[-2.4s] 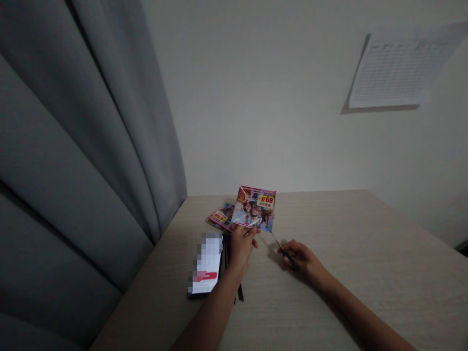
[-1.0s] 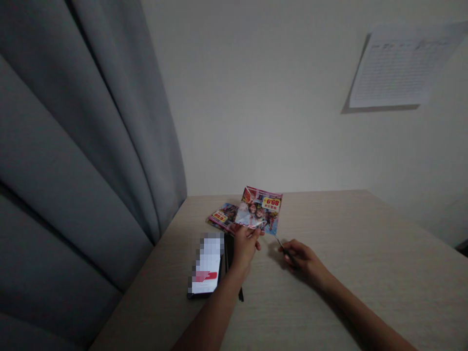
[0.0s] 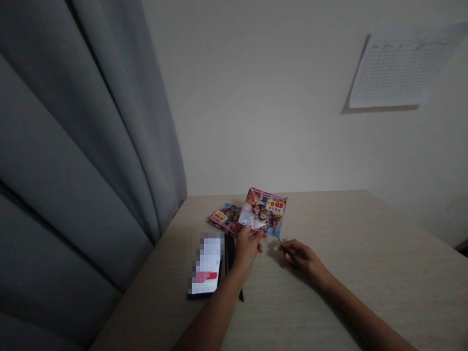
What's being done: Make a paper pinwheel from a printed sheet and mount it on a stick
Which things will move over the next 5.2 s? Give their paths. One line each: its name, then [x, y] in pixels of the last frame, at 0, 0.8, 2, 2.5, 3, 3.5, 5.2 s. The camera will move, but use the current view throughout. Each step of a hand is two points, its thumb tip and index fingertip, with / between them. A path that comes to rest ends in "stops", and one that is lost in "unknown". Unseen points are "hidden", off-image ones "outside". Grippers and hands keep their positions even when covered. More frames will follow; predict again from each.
colorful printed paper square: [263, 212] [263, 212] [266, 214] [267, 214] [266, 214] [267, 218] [268, 220]

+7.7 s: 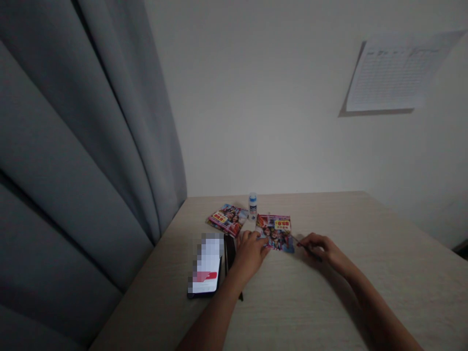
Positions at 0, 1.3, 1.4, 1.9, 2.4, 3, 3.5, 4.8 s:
colorful printed paper square: [275, 232] [277, 239] [278, 240] [277, 241] [276, 241] [279, 247] stops
black-handled scissors: [302, 244] [306, 231] [306, 231] [298, 226] [300, 222] stops
left hand: [269, 248]/[270, 241] [271, 254]/[272, 240] [271, 255]/[273, 241] [270, 256]/[272, 242] [272, 254]/[269, 237] [263, 250]/[267, 237] [263, 251]/[265, 237] [256, 211]/[251, 208]
right hand: [309, 250]/[299, 247] [311, 237]/[307, 240] [310, 237]/[306, 240] [302, 234]/[296, 230] [291, 235]/[283, 226] [281, 245]/[277, 242] [288, 239]/[287, 241] [289, 238]/[286, 239]

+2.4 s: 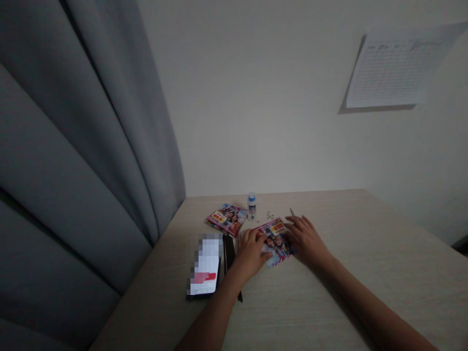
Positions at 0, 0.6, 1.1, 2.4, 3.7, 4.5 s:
glue bottle with blue tip: [252, 207] [252, 207] [252, 207] [253, 204] [273, 229] [276, 231]
clear glue bottle cap: [252, 196] [252, 196] [252, 196] [252, 194] [270, 215] [267, 219]
left hand: [272, 255]/[269, 237] [263, 251]/[267, 237] [263, 251]/[265, 237] [255, 211]/[250, 207] [278, 235]/[275, 231] [266, 229]/[262, 215]
right hand: [291, 235]/[283, 226] [281, 245]/[277, 242] [288, 239]/[287, 241] [290, 237]/[286, 239] [279, 245]/[277, 233] [286, 247]/[281, 232]

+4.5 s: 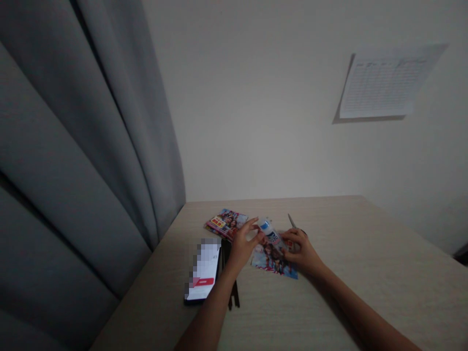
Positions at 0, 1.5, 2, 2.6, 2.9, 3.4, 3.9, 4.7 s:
glue bottle with blue tip: [273, 236] [272, 241] [277, 236] [282, 229] stops
clear glue bottle cap: [263, 224] [258, 235] [246, 232] [246, 228] [247, 228] stops
left hand: [263, 234]/[259, 220] [259, 234]/[255, 232] [251, 227]/[247, 234] [248, 232]/[247, 224] [248, 234]/[247, 225] [248, 236]/[249, 231] [248, 236]/[248, 231] [248, 235]/[252, 227]
right hand: [283, 252]/[278, 237] [280, 251]/[277, 237] [284, 246]/[281, 234] [288, 240]/[286, 230] stops

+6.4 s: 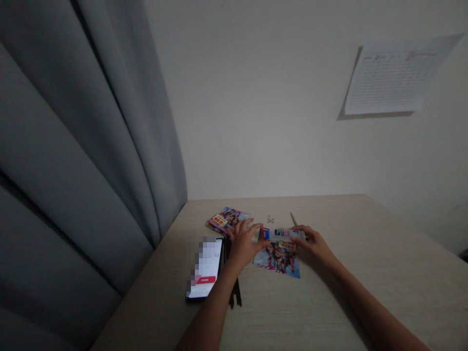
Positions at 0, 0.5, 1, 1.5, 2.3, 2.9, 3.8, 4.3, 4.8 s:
glue bottle with blue tip: [282, 235] [290, 233] [294, 235] [285, 235] [286, 232] [290, 228] [292, 229] [293, 230] [296, 222]
clear glue bottle cap: [258, 235] [260, 248] [261, 249] [260, 248] [259, 249] [259, 249] [260, 242] [259, 247] [258, 247]
left hand: [267, 243]/[263, 227] [267, 258]/[266, 241] [269, 258]/[266, 241] [268, 255]/[266, 240] [268, 255]/[265, 240] [268, 255]/[265, 240] [267, 249]/[265, 235] [265, 253]/[264, 241] [264, 253]/[263, 241]
right hand: [292, 237]/[291, 232] [296, 232]/[297, 231] [293, 233]/[295, 232] [280, 241]/[286, 240] [280, 243]/[285, 240] [285, 239]/[286, 235] unknown

